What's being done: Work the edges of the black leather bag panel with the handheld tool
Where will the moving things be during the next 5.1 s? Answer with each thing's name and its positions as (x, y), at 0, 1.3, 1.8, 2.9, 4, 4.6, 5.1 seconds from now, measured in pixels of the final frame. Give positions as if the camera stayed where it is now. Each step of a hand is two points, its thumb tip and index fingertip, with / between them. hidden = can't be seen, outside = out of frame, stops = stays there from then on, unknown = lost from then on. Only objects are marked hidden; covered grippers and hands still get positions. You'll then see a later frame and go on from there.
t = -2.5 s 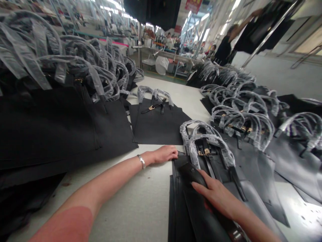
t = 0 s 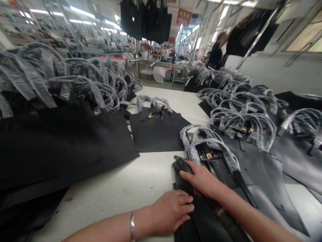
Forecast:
black handheld tool: (194, 180) (209, 202) (200, 186) hidden (245, 220) (264, 232) outside
left hand: (190, 221)/(196, 210) (175, 150)/(174, 154) (187, 207)/(189, 202) (190, 174)/(189, 177) (202, 181)/(207, 173) (214, 163)/(218, 166) (221, 179)/(221, 181)
right hand: (184, 168)/(184, 162) (209, 207)/(203, 187) (189, 179)/(188, 174) unknown

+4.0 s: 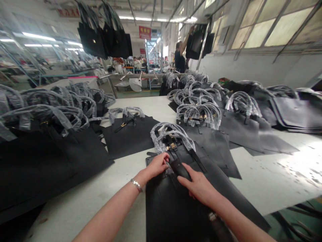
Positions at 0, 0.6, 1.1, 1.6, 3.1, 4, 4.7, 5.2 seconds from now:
black handheld tool: (187, 180) (204, 185) (211, 186) (202, 197) (281, 215) outside (228, 211) (216, 202)
black leather bag panel with wrapped handle: (190, 200) (190, 200) (190, 200) (190, 200) (191, 215) (126, 219) (177, 219) (176, 217)
left hand: (167, 166)/(170, 159) (175, 150)/(178, 150) (174, 158)/(173, 160) unknown
right hand: (184, 179)/(182, 168) (200, 187)/(201, 174) (205, 189)/(204, 173) (193, 196)/(188, 178) (267, 201)/(261, 190) outside/(294, 223) (218, 209)/(212, 191) (203, 197)/(198, 188)

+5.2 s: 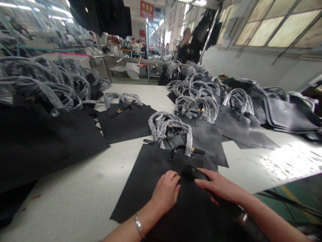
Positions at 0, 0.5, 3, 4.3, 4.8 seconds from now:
black handheld tool: (205, 183) (198, 178) hidden (206, 168) (171, 172)
left hand: (178, 185)/(181, 179) (191, 196)/(189, 182) (147, 126)/(148, 122) (181, 197)/(184, 185) (190, 202)/(190, 192)
right hand: (195, 178)/(191, 171) (189, 172)/(187, 163) unknown

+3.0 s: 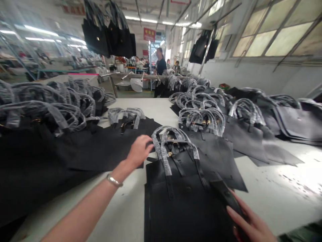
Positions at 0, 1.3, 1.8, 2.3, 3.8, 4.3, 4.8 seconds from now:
black handheld tool: hidden (222, 200) (179, 207) (171, 216) hidden (210, 199) (204, 214)
left hand: (151, 146)/(151, 141) (194, 241)/(196, 221) outside/(205, 232) unknown

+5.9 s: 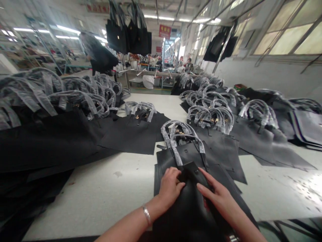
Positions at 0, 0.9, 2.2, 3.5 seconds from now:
black handheld tool: (202, 186) (280, 238) (220, 179) (225, 208)
black leather bag panel with wrapped handle: (194, 202) hidden (181, 195) (182, 201)
right hand: (198, 184)/(198, 169) (277, 229)/(277, 218) (210, 171)/(210, 160) (212, 197)/(209, 186)

